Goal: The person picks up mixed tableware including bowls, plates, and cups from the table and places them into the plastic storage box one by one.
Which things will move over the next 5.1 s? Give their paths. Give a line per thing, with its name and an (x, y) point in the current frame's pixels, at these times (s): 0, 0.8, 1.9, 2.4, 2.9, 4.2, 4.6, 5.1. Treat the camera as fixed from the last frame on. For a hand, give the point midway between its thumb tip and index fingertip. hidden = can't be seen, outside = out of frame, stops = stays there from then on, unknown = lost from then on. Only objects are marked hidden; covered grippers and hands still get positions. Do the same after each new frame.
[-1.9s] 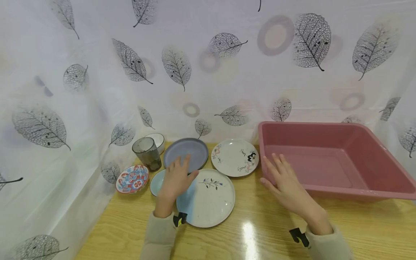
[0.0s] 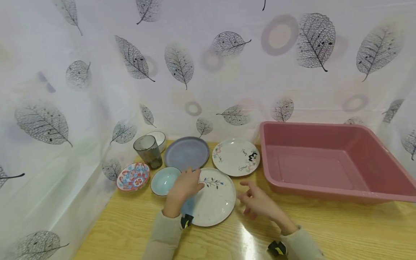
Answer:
left hand: (201, 177) (203, 180) (185, 200) (187, 202) unknown
right hand: (239, 189) (236, 192) (254, 175) (262, 170) (261, 171) (259, 174) (259, 172) (262, 171)

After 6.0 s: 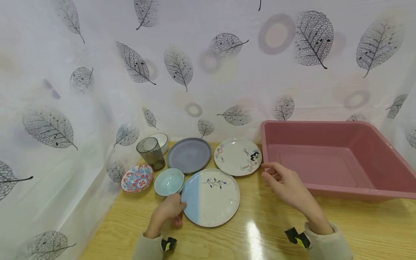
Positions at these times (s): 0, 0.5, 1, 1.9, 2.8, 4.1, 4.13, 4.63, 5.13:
blue and white plate with twig pattern: (211, 198) (211, 198) (213, 198) (214, 200) (219, 207) (219, 185) (220, 184) (229, 172) (241, 167)
left hand: (184, 210) (185, 211) (186, 211) (187, 215) (191, 217) (183, 201) (183, 200) (195, 184) (204, 179)
right hand: (261, 171) (261, 171) (261, 170) (261, 171) (261, 172) (265, 168) (266, 168) (272, 165) (281, 153)

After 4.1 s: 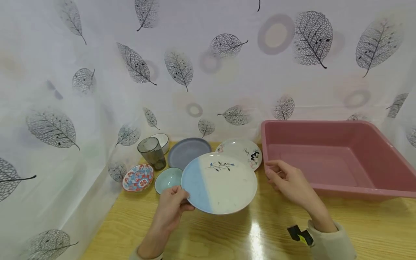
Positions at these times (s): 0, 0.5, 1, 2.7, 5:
blue and white plate with twig pattern: (220, 183) (229, 171) (240, 166) (277, 168) (299, 147)
left hand: (184, 199) (195, 184) (204, 179) (237, 177) (260, 171)
right hand: (265, 168) (271, 165) (280, 153) unknown

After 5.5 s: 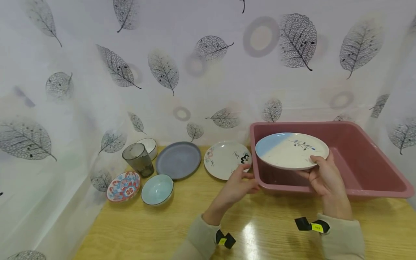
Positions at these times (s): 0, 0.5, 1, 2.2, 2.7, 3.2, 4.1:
blue and white plate with twig pattern: (292, 151) (293, 152) (292, 153) (290, 160) (289, 162) (289, 164) (288, 165)
right hand: (319, 147) (318, 149) (315, 149) (306, 160) (307, 163) (306, 167) (304, 165)

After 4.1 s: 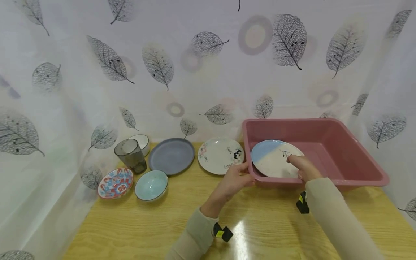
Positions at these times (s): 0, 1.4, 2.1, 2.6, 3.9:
left hand: (255, 169) (256, 169) (241, 168) (216, 164) (203, 162)

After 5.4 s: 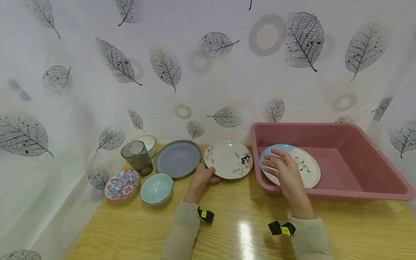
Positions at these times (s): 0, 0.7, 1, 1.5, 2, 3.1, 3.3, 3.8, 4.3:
white plate with cartoon and flowers: (229, 160) (226, 158) (224, 158) (219, 159) (219, 162) (213, 158) (214, 157) (220, 154) (238, 155)
left hand: (215, 169) (213, 160) (209, 158) (203, 156) (201, 157) (191, 153) (190, 152) (195, 151) (210, 153)
right hand: (272, 153) (279, 150) (281, 149) (282, 147) (282, 147) (278, 149) (276, 149) (268, 151) (265, 151)

